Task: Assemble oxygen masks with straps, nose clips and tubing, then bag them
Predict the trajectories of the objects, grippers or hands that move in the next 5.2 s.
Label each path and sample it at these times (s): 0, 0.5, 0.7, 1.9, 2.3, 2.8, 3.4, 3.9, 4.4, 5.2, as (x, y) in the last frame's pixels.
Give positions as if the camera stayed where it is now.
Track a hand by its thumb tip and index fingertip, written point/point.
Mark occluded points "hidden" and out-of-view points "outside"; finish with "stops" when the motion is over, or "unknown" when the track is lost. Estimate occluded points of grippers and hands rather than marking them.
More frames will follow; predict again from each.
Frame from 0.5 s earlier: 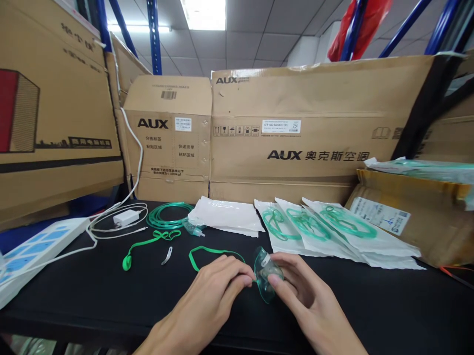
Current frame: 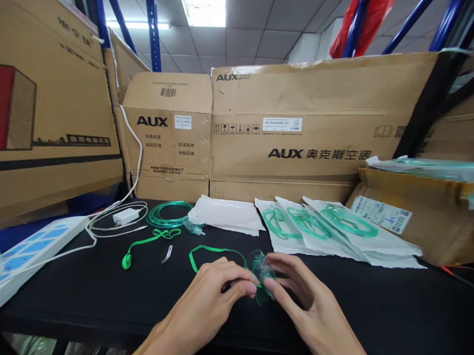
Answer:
clear green oxygen mask: (261, 274) (256, 269) (254, 269) (248, 272) (248, 274) (245, 278) (256, 292) (258, 296) (261, 310) (265, 312)
green elastic strap: (205, 248) (207, 249) (206, 249) (204, 251) (205, 253) (254, 278) (223, 284) (241, 270) (238, 286) (238, 294)
left hand: (253, 282)/(262, 295) (257, 286)/(263, 295) (259, 297)/(256, 271) (247, 296)/(259, 282) (246, 294)/(250, 287) (242, 290)/(243, 282) (210, 248)/(220, 247) (226, 304)/(247, 310) (223, 288)/(251, 272) (232, 294)/(247, 298)
right hand: (268, 276)/(267, 259) (269, 287)/(258, 291) (265, 285)/(261, 291) (263, 287)/(259, 296) (267, 284)/(265, 293) (300, 267)/(299, 270) (257, 292)/(247, 272) (259, 292)/(249, 279) (272, 319)/(251, 283) (275, 309)/(257, 291)

